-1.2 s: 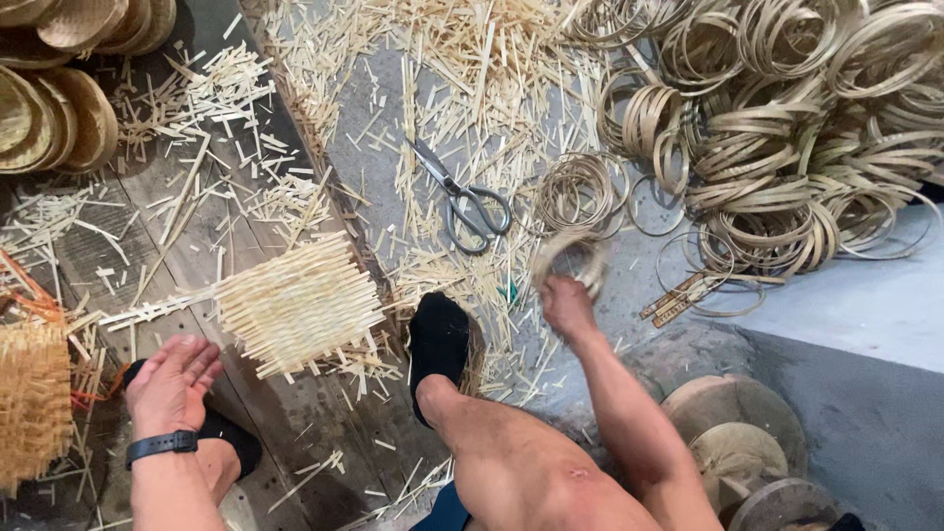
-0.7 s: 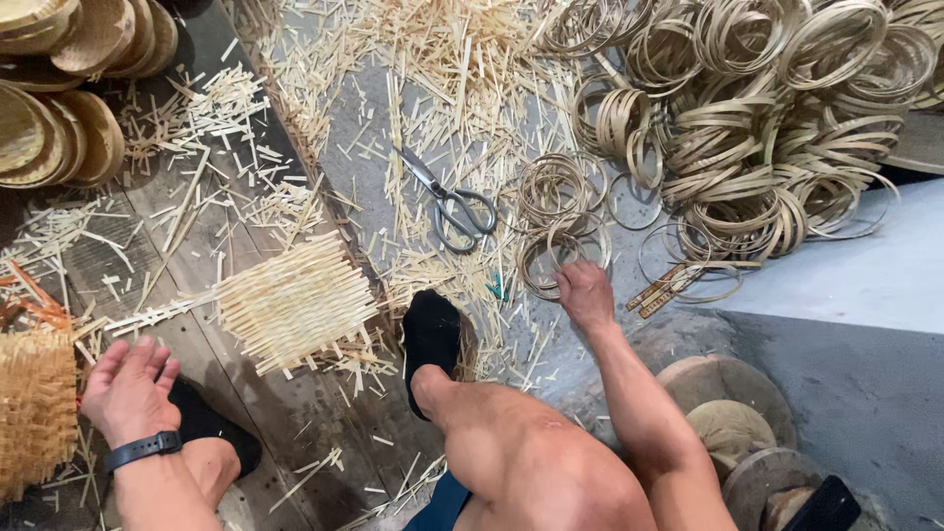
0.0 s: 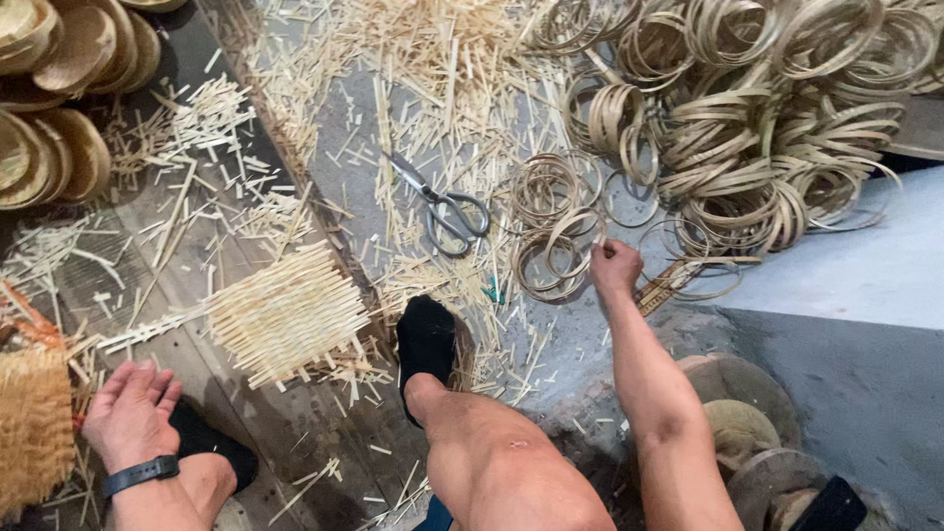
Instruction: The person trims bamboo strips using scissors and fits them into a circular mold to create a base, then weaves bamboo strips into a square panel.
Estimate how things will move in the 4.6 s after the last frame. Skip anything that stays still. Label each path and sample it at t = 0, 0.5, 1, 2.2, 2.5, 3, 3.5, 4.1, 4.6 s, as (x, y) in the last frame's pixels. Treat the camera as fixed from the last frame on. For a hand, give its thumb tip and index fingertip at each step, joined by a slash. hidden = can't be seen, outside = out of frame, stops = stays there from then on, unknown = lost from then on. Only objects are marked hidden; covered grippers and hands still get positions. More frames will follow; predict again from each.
thin bamboo ring: (577, 243) (586, 251) (468, 243) (307, 328) (314, 324) (286, 295) (275, 277) (283, 274) (321, 295)
left hand: (147, 367)/(130, 367) (154, 324)/(132, 320) (451, 301)/(440, 262) (134, 222)/(227, 272) (143, 221)/(237, 275) (154, 222)/(207, 269) (195, 232)/(203, 265) (199, 244)/(218, 257) (277, 303)/(264, 297)
right hand: (594, 246)/(599, 244) (595, 252)/(599, 258) (482, 216)/(480, 231) (238, 291)/(220, 261) (236, 290)/(222, 261) (215, 279)/(212, 269) (278, 201)/(295, 240) (317, 240)/(313, 239) (343, 265)/(346, 252)

